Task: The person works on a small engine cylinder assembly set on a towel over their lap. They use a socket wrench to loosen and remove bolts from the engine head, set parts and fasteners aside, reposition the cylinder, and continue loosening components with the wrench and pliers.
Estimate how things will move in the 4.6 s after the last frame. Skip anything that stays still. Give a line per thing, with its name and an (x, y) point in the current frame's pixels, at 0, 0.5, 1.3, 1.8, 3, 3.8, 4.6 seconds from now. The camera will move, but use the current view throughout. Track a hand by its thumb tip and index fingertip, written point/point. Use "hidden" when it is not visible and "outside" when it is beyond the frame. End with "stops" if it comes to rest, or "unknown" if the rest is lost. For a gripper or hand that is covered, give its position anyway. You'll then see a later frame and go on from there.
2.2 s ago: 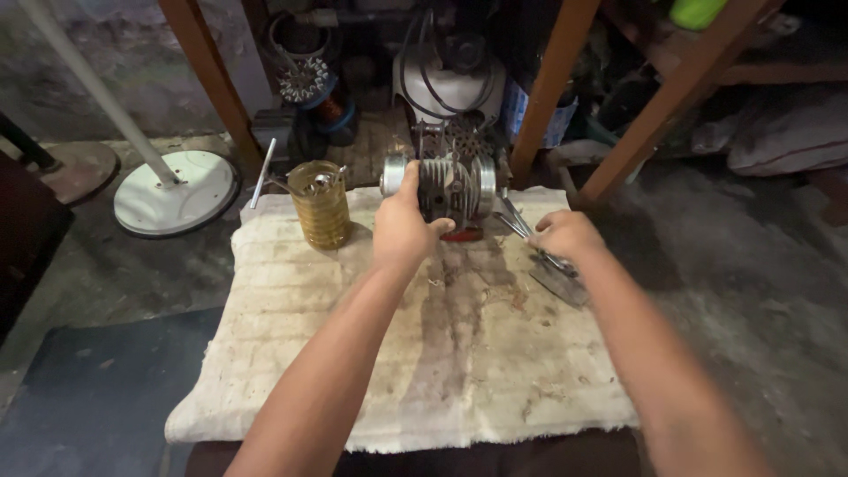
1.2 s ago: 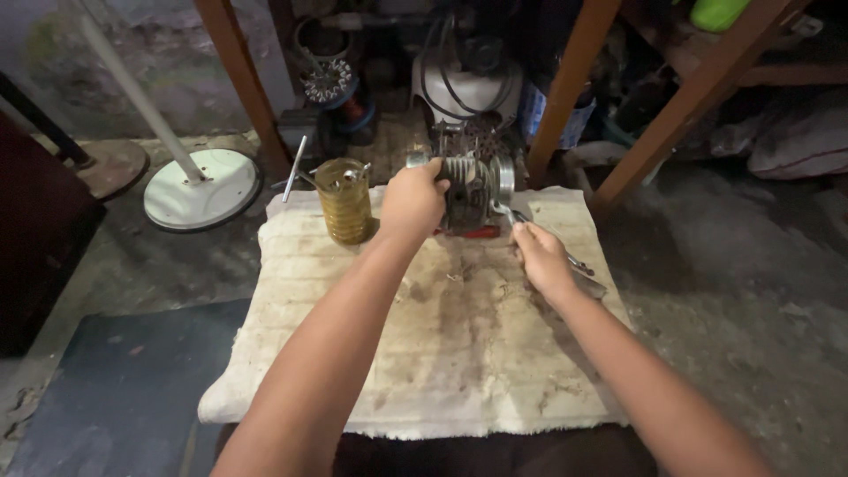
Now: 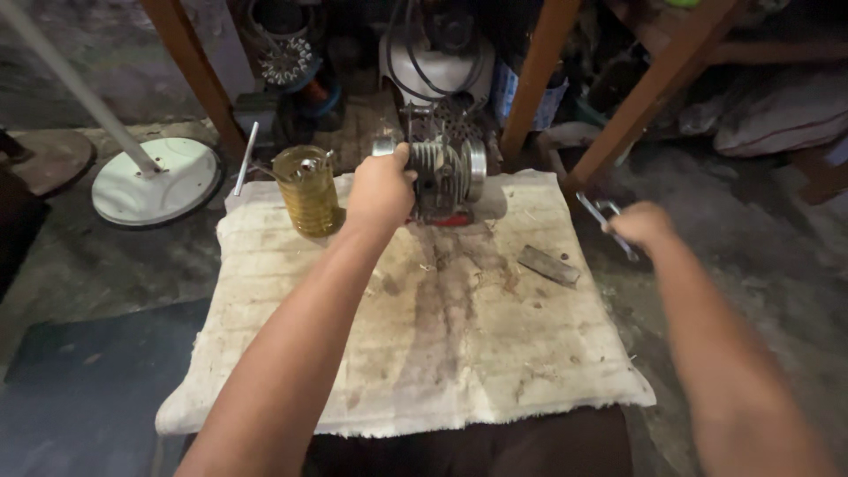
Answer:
long silver ring wrench: (620, 216) (576, 179) (393, 234) (406, 236) (403, 242) hidden (405, 239)
left hand: (410, 174)/(407, 155) (414, 173)/(410, 146) (406, 169)/(409, 146) (415, 177)/(412, 146) (417, 156)/(410, 148) (417, 156)/(411, 146) (394, 180)/(402, 149)
right hand: (598, 227)/(615, 226) (568, 169)/(561, 168) (408, 183)/(389, 198) (409, 182)/(400, 200) (401, 194)/(394, 193) (432, 180)/(477, 176) (411, 211)/(401, 214)

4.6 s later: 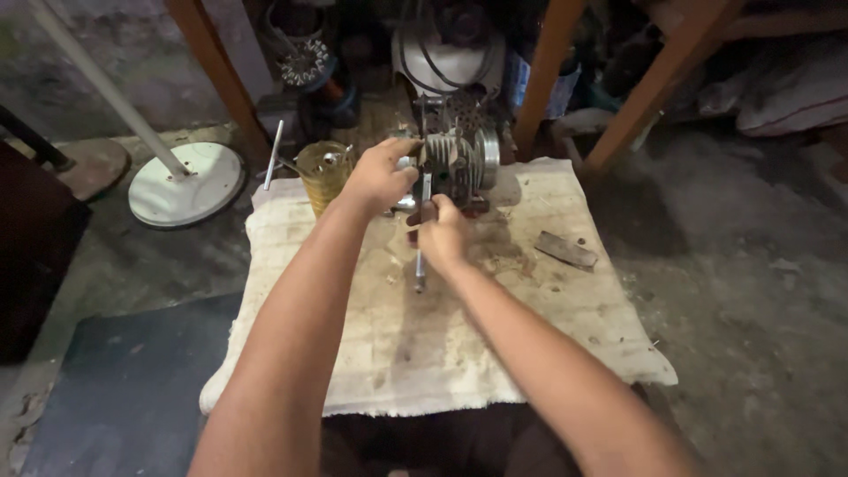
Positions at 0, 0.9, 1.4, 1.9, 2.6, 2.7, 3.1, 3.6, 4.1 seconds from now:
long silver ring wrench: (423, 231) (440, 231) (461, 228) (492, 205) (485, 201) (486, 196) (434, 222) (392, 223) (405, 230)
left hand: (410, 173)/(418, 142) (428, 181)/(420, 140) (426, 182)/(422, 141) (428, 181)/(421, 140) (425, 179)/(420, 142) (427, 182)/(421, 141) (423, 181)/(418, 144) (428, 176)/(418, 145) (429, 176)/(416, 148)
right hand: (428, 203)/(418, 207) (431, 200)/(421, 213) (469, 239)/(463, 256) (500, 209)/(502, 227) (470, 187)/(475, 200) (475, 186)/(481, 196) (434, 201)/(424, 200) (415, 186)/(404, 183) (416, 198)/(406, 200)

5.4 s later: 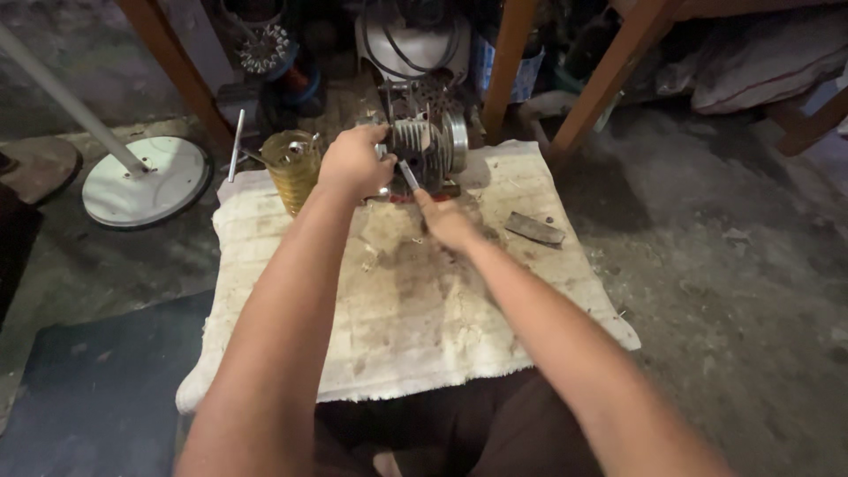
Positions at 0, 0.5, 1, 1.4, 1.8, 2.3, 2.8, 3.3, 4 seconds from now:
long silver ring wrench: (425, 203) (455, 180) (445, 187) (397, 219) (374, 218) (394, 216) (460, 165) (456, 180) (387, 213)
left hand: (391, 159)/(386, 127) (393, 161)/(390, 129) (395, 161)/(389, 129) (394, 160)/(388, 129) (389, 159)/(385, 128) (395, 158)/(388, 126) (411, 175)/(385, 128) (407, 196)/(382, 137) (386, 189)/(382, 138)
right hand: (413, 184)/(421, 223) (436, 173)/(468, 202) (429, 173)/(442, 193) (398, 182)/(382, 197) (389, 177)/(369, 187) (391, 172)/(382, 189) (427, 161)/(444, 167) (442, 170)/(442, 184) (393, 185)/(382, 198)

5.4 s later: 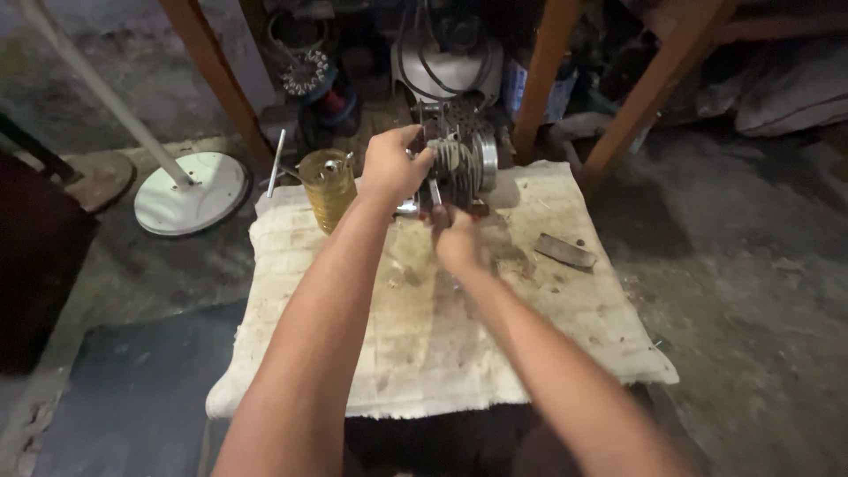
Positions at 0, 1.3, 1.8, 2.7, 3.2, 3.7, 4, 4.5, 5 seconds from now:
long silver ring wrench: (443, 227) (428, 236) (409, 229) (529, 200) (513, 245) stops
left hand: (431, 153)/(426, 133) (432, 154)/(424, 134) (432, 155)/(421, 134) (434, 154)/(421, 134) (429, 158)/(423, 143) (433, 212)/(422, 150) (428, 202)/(424, 148) (435, 208)/(421, 149) (435, 204)/(421, 150)
right hand: (436, 198)/(425, 209) (425, 215)/(415, 219) (413, 203)/(405, 206) (521, 203)/(532, 203) (441, 179)/(434, 146) (432, 176)/(438, 168) (434, 180)/(439, 173) (526, 219)/(511, 199) (528, 249)/(514, 239)

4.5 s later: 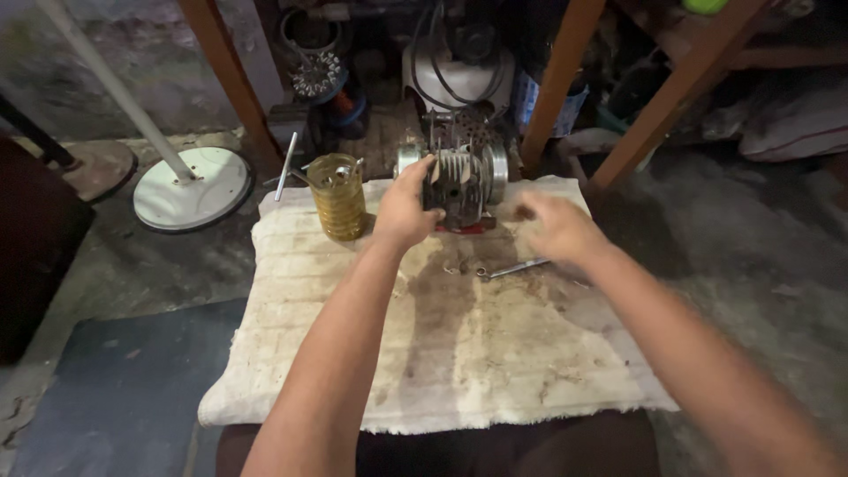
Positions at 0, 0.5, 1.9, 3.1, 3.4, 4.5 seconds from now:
long silver ring wrench: (529, 265) (522, 257) (417, 245) (493, 147) (494, 231) (475, 228)
left hand: (440, 217)/(429, 157) (440, 213)/(429, 158) (440, 170)/(423, 159) stops
right hand: (531, 233)/(517, 212) (530, 263)/(516, 251) (419, 211)/(418, 210) (462, 165)/(487, 152) (480, 226)/(476, 235) (455, 219)/(463, 242)

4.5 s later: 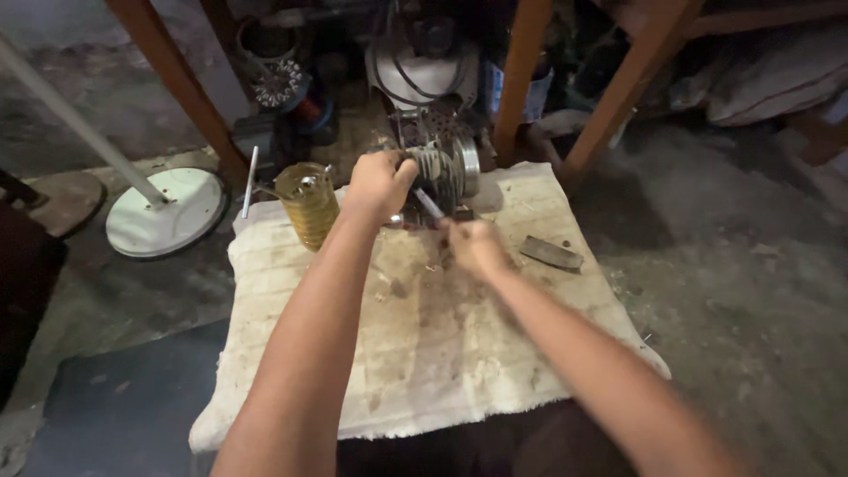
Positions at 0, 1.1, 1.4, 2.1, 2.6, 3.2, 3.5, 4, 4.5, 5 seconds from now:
long silver ring wrench: (447, 225) (463, 218) (427, 235) (428, 238) (470, 185) (472, 185) (467, 193) (452, 222) (427, 233) (402, 234)
left hand: (413, 163)/(409, 166) (401, 187)/(407, 152) (399, 197)/(402, 156) (398, 196)/(401, 155) (412, 211)/(406, 157) (411, 208)/(403, 153) (411, 205)/(404, 154) (414, 213)/(402, 154) (411, 214)/(403, 155) (397, 208)/(404, 153)
right hand: (435, 216)/(445, 238) (468, 222)/(477, 244) (426, 236)/(423, 247) (419, 236)/(419, 255) (469, 191)/(490, 191) (468, 190)/(487, 194) (467, 195)/(501, 212) (459, 232)/(450, 243) (430, 237)/(421, 252) (404, 231)/(384, 244)

